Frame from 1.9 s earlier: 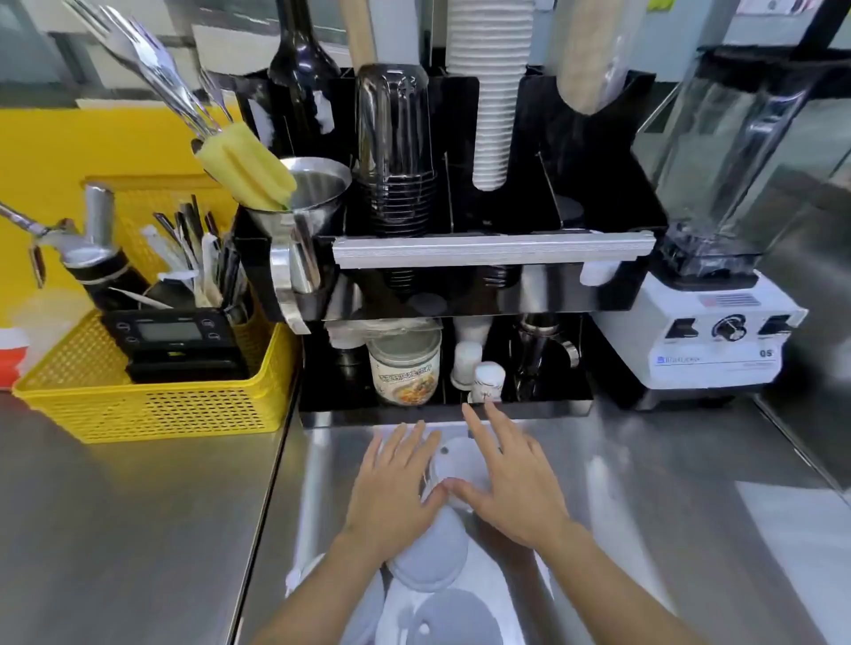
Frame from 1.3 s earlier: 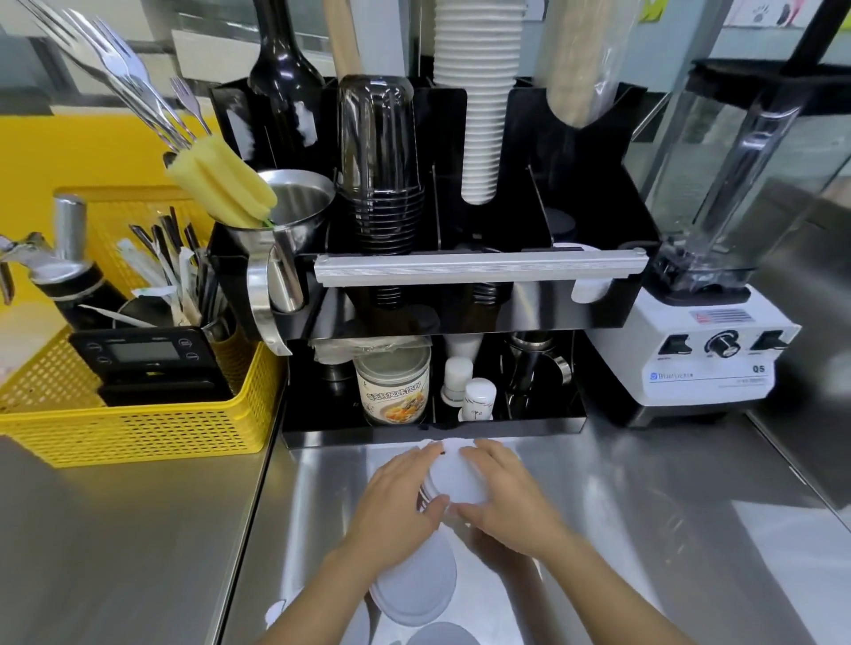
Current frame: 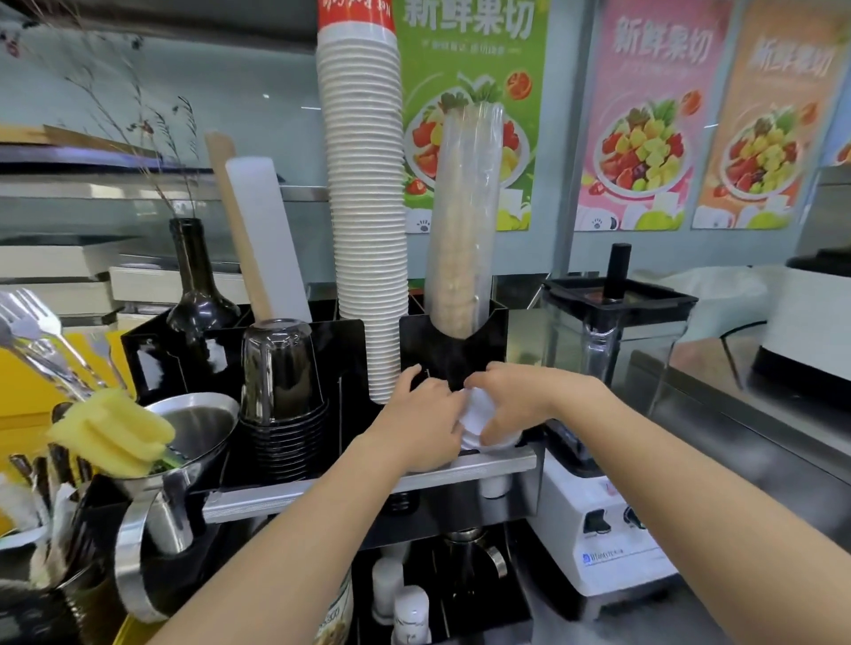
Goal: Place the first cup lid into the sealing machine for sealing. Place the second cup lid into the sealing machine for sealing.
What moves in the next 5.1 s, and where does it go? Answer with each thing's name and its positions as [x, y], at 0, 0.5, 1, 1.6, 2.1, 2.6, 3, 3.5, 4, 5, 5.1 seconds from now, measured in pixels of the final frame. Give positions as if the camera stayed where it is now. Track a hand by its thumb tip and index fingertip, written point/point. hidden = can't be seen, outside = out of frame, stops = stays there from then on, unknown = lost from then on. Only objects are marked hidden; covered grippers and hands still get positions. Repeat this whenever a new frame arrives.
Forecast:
white plastic cup lid: [483, 416] [485, 438] [484, 444] [484, 444] [484, 444] [484, 444] [484, 444] [484, 444] hidden hidden hidden
white plastic cup lid: outside outside outside outside outside outside [434, 588] [488, 387] [482, 425] [481, 438] [482, 439]
left hand: [454, 413]/[460, 401] [452, 435]/[448, 438] [472, 426]/[468, 389] outside outside outside [421, 599]/[406, 577] [472, 401]/[461, 339] [462, 419]/[454, 423] [456, 435]/[446, 441] [456, 434]/[448, 441]
right hand: [475, 441]/[469, 400] [498, 449]/[477, 439] [482, 436]/[458, 382] outside outside outside outside/[454, 505] [477, 422]/[493, 374] [479, 443]/[497, 423] [484, 452]/[453, 430] [482, 450]/[451, 429]

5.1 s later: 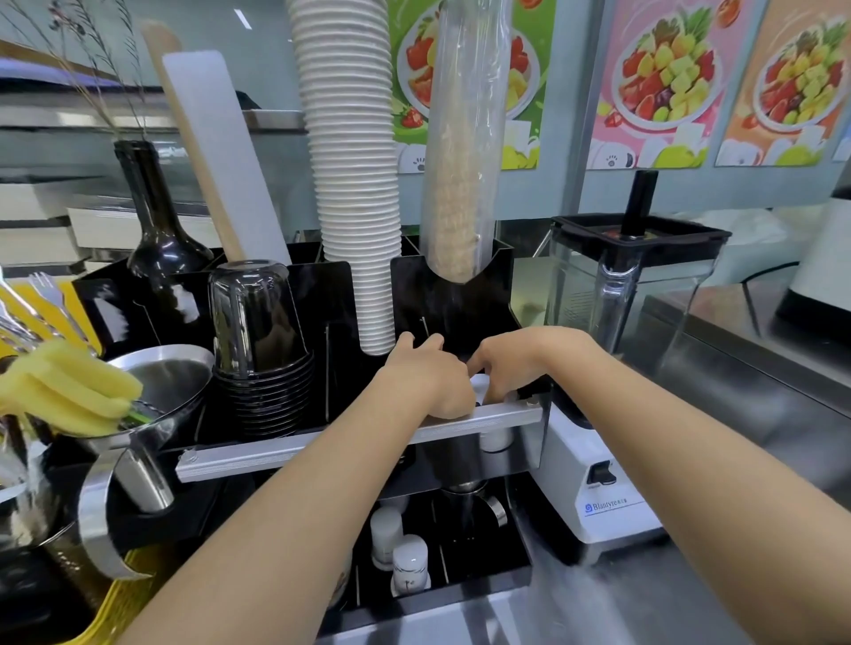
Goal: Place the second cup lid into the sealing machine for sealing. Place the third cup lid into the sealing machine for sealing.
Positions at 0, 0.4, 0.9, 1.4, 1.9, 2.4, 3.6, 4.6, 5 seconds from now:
white plastic cup lid: outside outside outside outside outside [502, 376] [476, 381] [487, 390] [487, 390]
left hand: [454, 386]/[446, 394] [471, 386]/[459, 325] outside outside outside [482, 389]/[478, 325] [463, 374]/[449, 398] [274, 641]/[269, 545] outside
right hand: [483, 402]/[450, 381] [472, 373]/[473, 298] outside outside outside [481, 410]/[496, 329] [483, 400]/[483, 392] [340, 632]/[361, 489] outside

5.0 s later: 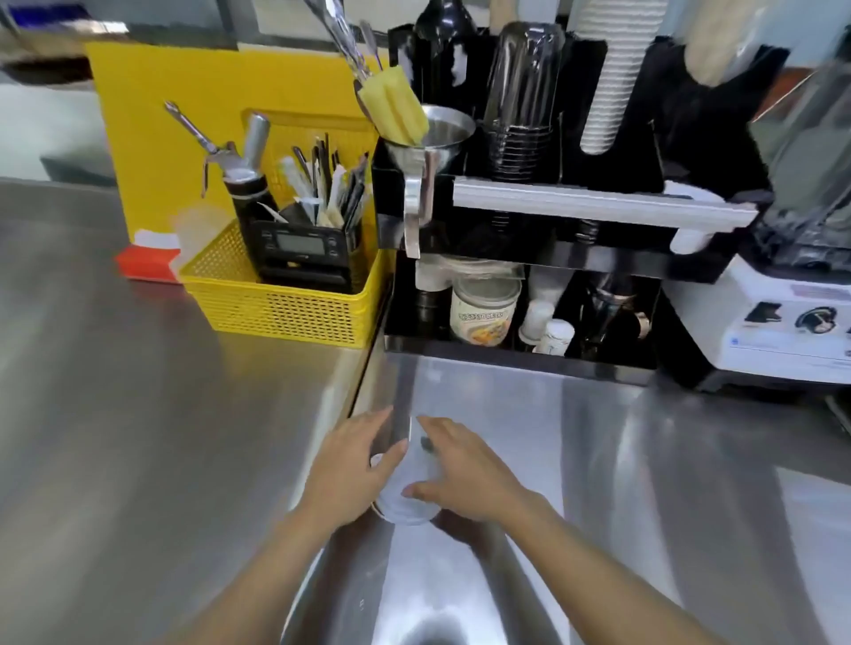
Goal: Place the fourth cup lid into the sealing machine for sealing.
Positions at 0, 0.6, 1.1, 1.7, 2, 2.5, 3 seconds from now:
white plastic cup lid: [406, 485] [419, 460] [626, 252] [720, 141] [691, 166] [691, 196] [685, 198]
left hand: [406, 440]/[392, 403] [411, 475]/[405, 427] [617, 271]/[614, 216] [689, 143]/[698, 141] [666, 164]/[674, 163] [668, 179]/[662, 190] [668, 178]/[658, 200]
right hand: [403, 486]/[420, 410] [404, 483]/[417, 425] [601, 276]/[629, 213] [693, 159]/[715, 122] [673, 182]/[688, 157] [671, 199]/[678, 206] [682, 213]/[645, 184]

